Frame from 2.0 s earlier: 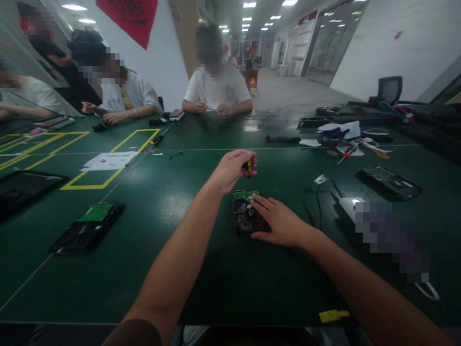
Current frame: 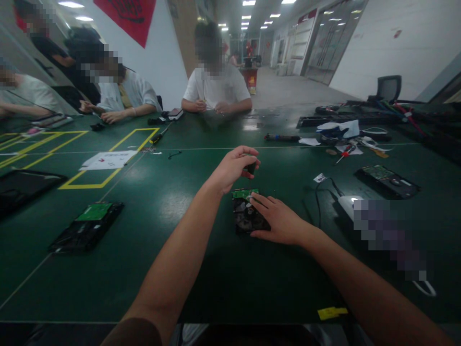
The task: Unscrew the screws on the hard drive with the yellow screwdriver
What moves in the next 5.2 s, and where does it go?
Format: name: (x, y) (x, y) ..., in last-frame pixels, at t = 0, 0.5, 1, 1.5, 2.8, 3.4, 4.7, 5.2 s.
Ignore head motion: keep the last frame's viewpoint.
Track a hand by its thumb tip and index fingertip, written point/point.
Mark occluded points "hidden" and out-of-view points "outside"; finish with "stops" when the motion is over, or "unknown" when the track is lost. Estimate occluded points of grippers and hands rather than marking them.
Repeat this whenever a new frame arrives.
left hand: (257, 159)/(259, 155) (255, 156)/(260, 156) (259, 159)/(262, 158) (252, 156)/(255, 155) (253, 155)/(259, 156) (259, 156)/(261, 159) (260, 159)/(261, 166) (253, 157)/(257, 166)

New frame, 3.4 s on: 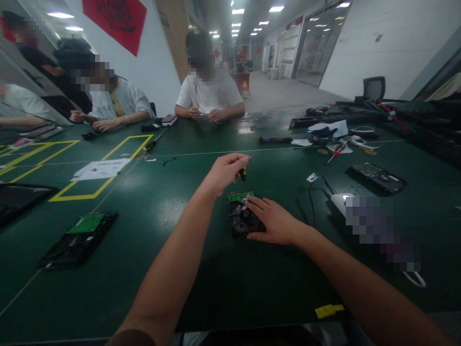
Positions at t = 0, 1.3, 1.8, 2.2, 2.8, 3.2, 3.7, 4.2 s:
left hand: (250, 158)/(253, 161) (251, 161)/(253, 168) (245, 160)/(250, 169) (241, 159)/(248, 165) (247, 161)/(250, 165) (244, 161)/(250, 166) (244, 161)/(248, 168) (243, 162)/(245, 168)

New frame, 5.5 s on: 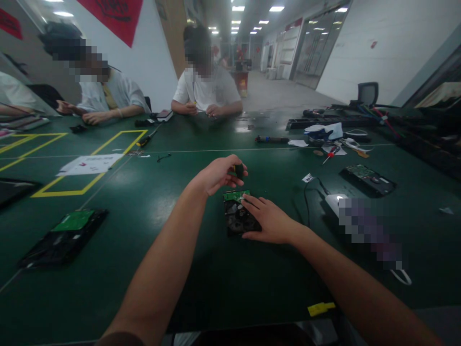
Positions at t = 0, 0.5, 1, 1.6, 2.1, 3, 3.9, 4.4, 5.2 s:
left hand: (242, 162)/(246, 169) (243, 161)/(244, 165) (244, 161)/(249, 167) (241, 161)/(247, 166) (238, 156)/(243, 160) (246, 160)/(244, 165) stops

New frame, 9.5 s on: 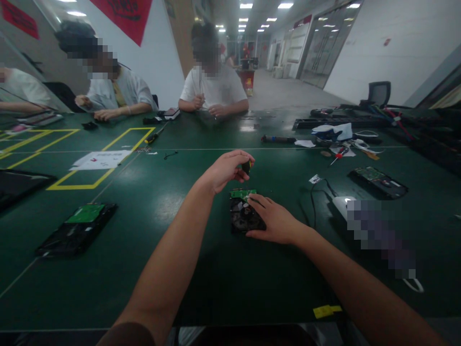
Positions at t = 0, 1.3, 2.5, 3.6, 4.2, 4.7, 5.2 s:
left hand: (249, 159)/(253, 161) (250, 159)/(254, 161) (252, 157)/(251, 159) (256, 159)/(258, 164) (256, 162)/(256, 165) (252, 161)/(255, 163) (257, 162)/(259, 169)

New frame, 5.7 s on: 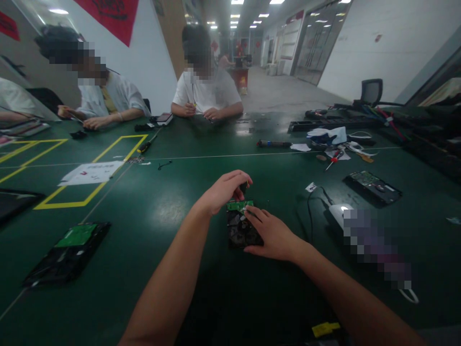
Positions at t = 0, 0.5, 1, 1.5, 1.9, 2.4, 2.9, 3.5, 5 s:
left hand: (249, 176)/(252, 183) (248, 176)/(251, 183) (251, 179)/(253, 185) (250, 179)/(253, 185) (248, 178)/(252, 182) (248, 176)/(249, 175) (243, 176)/(247, 175) (250, 179)/(245, 177) (240, 175)/(249, 175)

